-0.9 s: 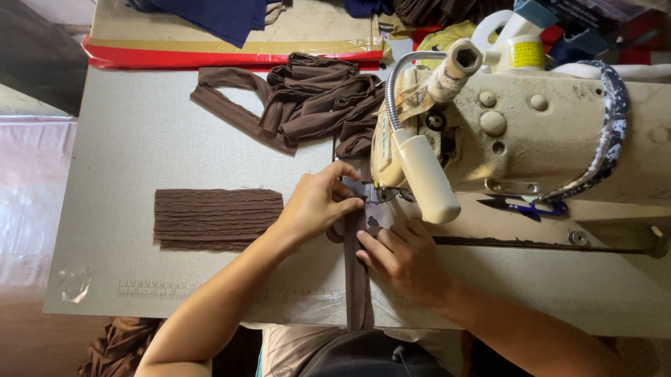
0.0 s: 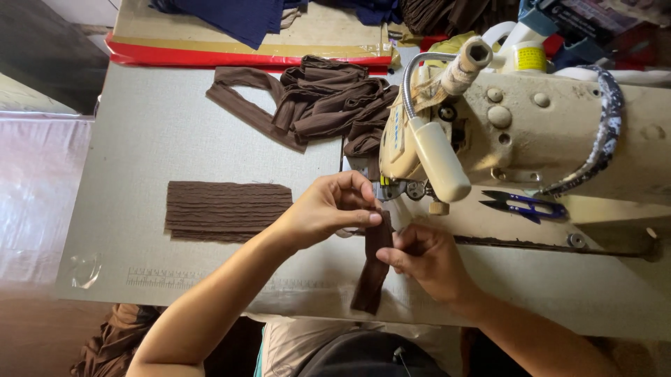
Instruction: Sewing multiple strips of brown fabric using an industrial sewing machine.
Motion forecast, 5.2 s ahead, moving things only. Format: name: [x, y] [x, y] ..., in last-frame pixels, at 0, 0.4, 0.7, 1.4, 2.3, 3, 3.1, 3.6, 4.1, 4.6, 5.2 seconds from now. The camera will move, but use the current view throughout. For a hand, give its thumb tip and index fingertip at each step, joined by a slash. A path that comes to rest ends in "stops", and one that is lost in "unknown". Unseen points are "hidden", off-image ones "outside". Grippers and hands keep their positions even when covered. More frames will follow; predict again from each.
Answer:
folded brown fabric strip: [375, 262] outside [364, 283] [364, 255] [360, 251] [372, 241] [370, 241] [371, 242] [370, 238] [367, 218] [371, 205]
left hand: [379, 217]/[372, 197] [359, 336]/[356, 324] [366, 212]/[362, 214] [373, 191]/[374, 190] [363, 202]/[380, 185] [355, 254]/[332, 253] [359, 276]/[336, 275] [375, 307]/[372, 295] [368, 256]/[371, 256] [370, 197]/[371, 168] [361, 249]/[371, 239]
right hand: [380, 257]/[397, 256] outside/[398, 376] [366, 262]/[369, 238] [370, 234]/[376, 210] [627, 243]/[658, 227] [433, 293]/[437, 294] [374, 301]/[377, 280] [370, 323]/[369, 303] [366, 266]/[371, 236] [371, 233]/[372, 204] [384, 273]/[380, 247]

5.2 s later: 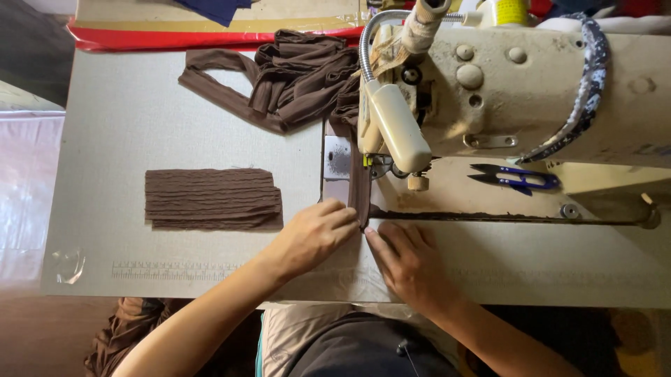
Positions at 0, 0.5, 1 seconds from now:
folded brown fabric strip: [360, 183] [363, 168] [357, 158]
left hand: [351, 228]/[360, 218] [360, 202]/[362, 196] [357, 162]/[359, 151]
right hand: [375, 251]/[369, 225] [376, 235]/[359, 221] [382, 193]/[371, 181]

